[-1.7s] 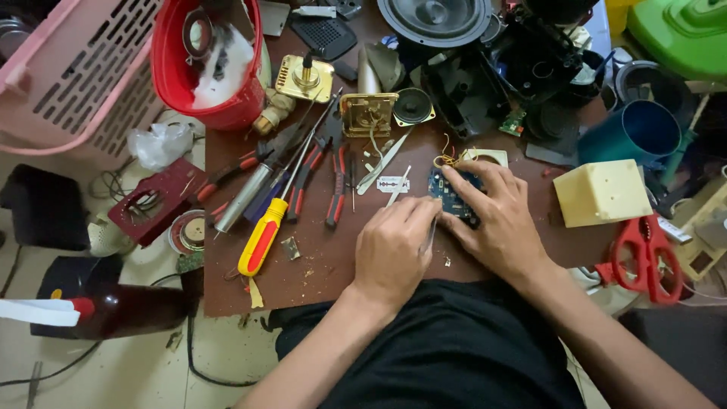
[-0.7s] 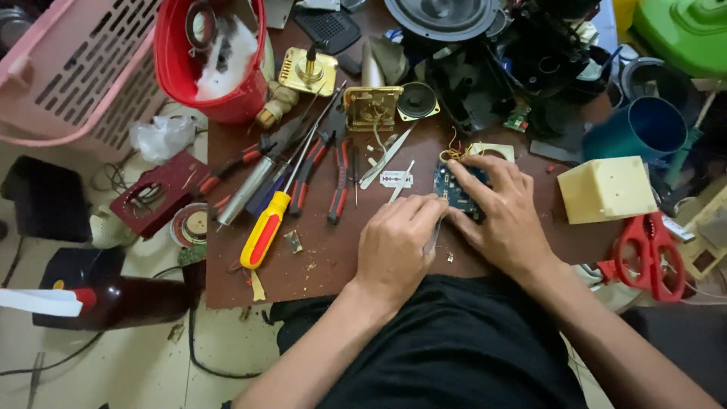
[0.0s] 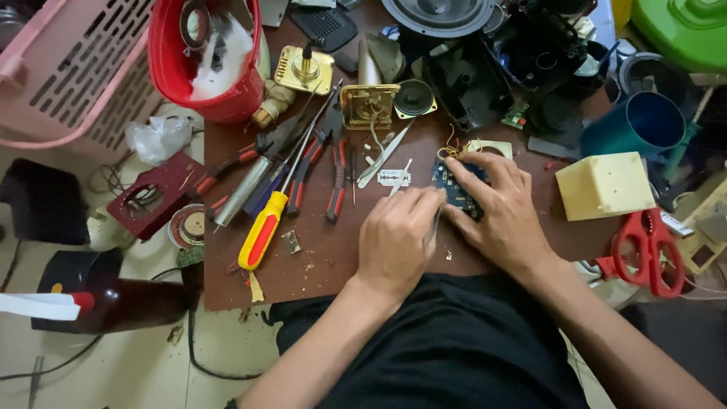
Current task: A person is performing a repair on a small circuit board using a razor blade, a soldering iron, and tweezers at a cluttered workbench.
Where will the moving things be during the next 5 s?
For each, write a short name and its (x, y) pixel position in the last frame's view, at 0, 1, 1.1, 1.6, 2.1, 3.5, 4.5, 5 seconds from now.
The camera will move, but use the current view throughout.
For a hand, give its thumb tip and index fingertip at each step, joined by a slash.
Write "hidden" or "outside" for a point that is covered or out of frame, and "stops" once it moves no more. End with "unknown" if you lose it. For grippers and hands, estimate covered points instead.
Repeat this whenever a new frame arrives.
knife with round steel handle: (254, 181) (254, 181) (254, 181) (254, 181) (254, 181) (221, 214) (381, 225) (387, 209)
small flat tool with white loop handle: (433, 228) (437, 223) (437, 220) (383, 183) (375, 174) (417, 188) stops
left hand: (430, 205)/(444, 199) (435, 204)/(446, 198) (435, 201)/(443, 193) (414, 172)/(418, 170) (407, 163)/(411, 168) (299, 145)/(285, 130) (431, 218)/(406, 217) (429, 197)/(404, 195)
right hand: (446, 207)/(445, 160) (444, 208)/(445, 159) (444, 208)/(446, 160) (441, 210)/(453, 156) (442, 211)/(460, 159) (435, 203)/(456, 157) (457, 205)/(453, 187) (478, 187)/(488, 187)

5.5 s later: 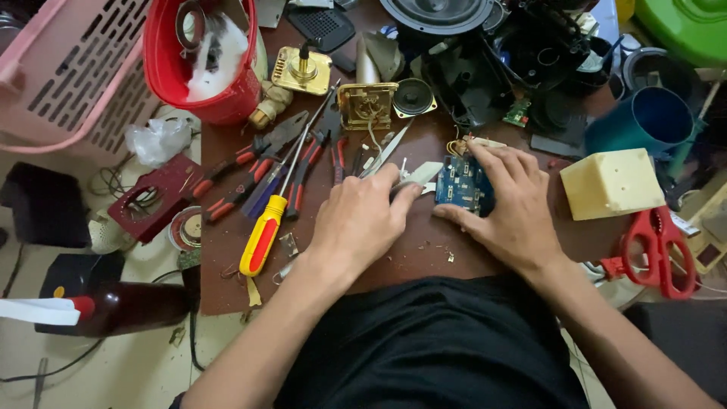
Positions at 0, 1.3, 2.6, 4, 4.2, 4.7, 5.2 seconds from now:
knife with round steel handle: (369, 212) (360, 222) (351, 220) (346, 220) (345, 227) (351, 246) (381, 277)
left hand: (414, 189)/(397, 194) (419, 207)/(403, 206) (409, 193)/(411, 190) (425, 194)/(416, 197) (428, 192)/(412, 198) (431, 197)/(411, 213) (431, 202)/(425, 229)
right hand: (438, 212)/(470, 139) (454, 210)/(463, 166) (446, 222)/(453, 172) (444, 217)/(452, 169) (444, 215)/(452, 170) (443, 214)/(455, 170) (443, 212)/(466, 174)

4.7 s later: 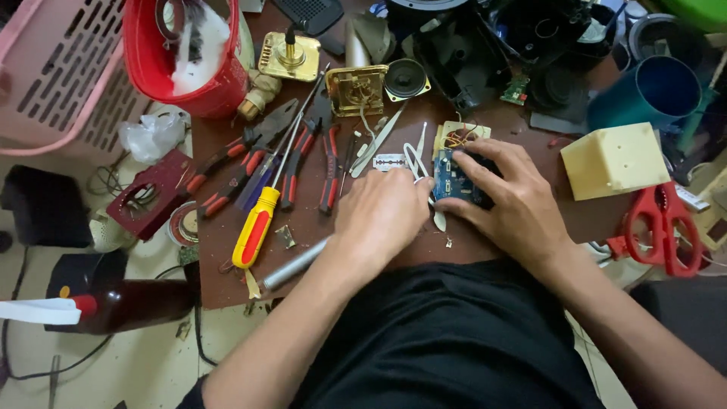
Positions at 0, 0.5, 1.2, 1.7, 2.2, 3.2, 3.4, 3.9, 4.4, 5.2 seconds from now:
knife with round steel handle: (346, 235) (377, 266) (385, 265) (396, 274) (395, 280) (400, 276) stops
left hand: (426, 182)/(408, 199) (425, 187)/(421, 215) (431, 183)/(431, 225) (440, 186)/(437, 227) (435, 188)/(438, 227) (428, 174)/(431, 203) (431, 178)/(432, 208) (428, 176)/(432, 204) (434, 179)/(438, 214) (428, 181)/(433, 211)
right hand: (440, 198)/(451, 153) (440, 197)/(463, 156) (441, 199)/(461, 145) (445, 200)/(460, 146) (448, 211)/(457, 151) (453, 203)/(460, 148) stops

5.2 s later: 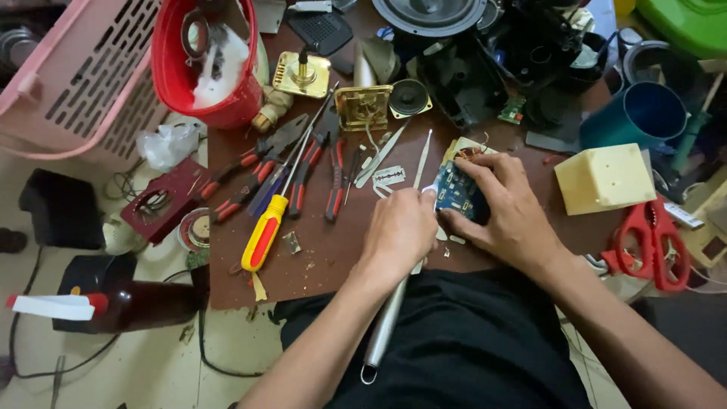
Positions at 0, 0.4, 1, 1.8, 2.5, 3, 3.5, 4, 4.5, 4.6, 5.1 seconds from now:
left hand: (428, 191)/(433, 221) (427, 192)/(429, 225) (430, 191)/(431, 222) (425, 194)/(424, 220) (426, 190)/(428, 215) (426, 179)/(427, 205) (426, 191)/(426, 220) (434, 187)/(433, 215) (427, 190)/(429, 221) (428, 183)/(431, 212) (426, 178)/(428, 207)

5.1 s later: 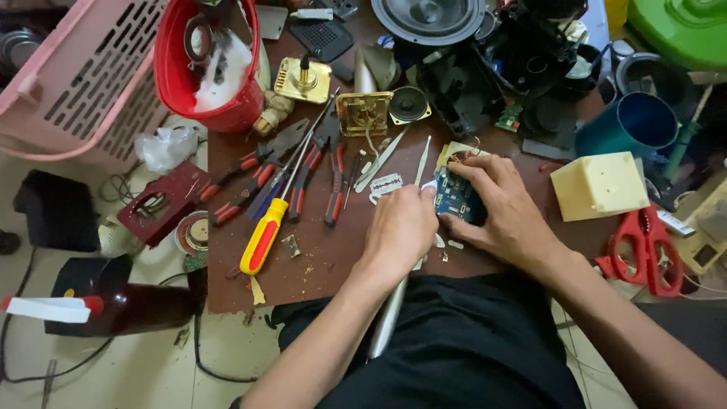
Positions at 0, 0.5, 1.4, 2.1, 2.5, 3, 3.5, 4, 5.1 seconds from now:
left hand: (425, 181)/(427, 210) (427, 186)/(429, 214) (421, 179)/(422, 209) (422, 187)/(421, 215) (424, 194)/(423, 222) (422, 187)/(422, 215) (425, 190)/(425, 218) (422, 190)/(413, 209) (429, 195)/(415, 202)

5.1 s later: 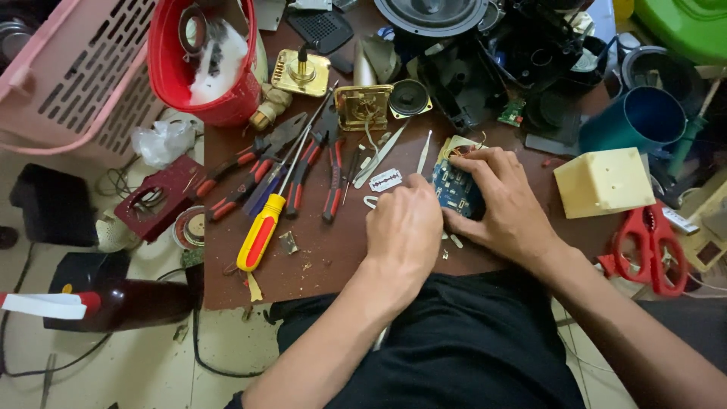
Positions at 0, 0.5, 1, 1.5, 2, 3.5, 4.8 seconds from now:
blue circuit board: (457, 189) (455, 189) (457, 187) (457, 187) (460, 187) (466, 170) (466, 170)
knife with round steel handle: (398, 284) (395, 283) hidden hidden hidden hidden (372, 155)
left hand: (429, 191)/(414, 198) (425, 194)/(409, 197) (427, 198)/(416, 190) (422, 194)/(409, 189) (425, 195)/(422, 190) (445, 203)/(435, 213) (438, 204)/(432, 198)
right hand: (442, 217)/(449, 159) (442, 214)/(451, 160) (444, 216)/(450, 159) (444, 213)/(452, 158) (444, 213)/(451, 157) (461, 217)/(448, 181) (470, 198)/(457, 192)

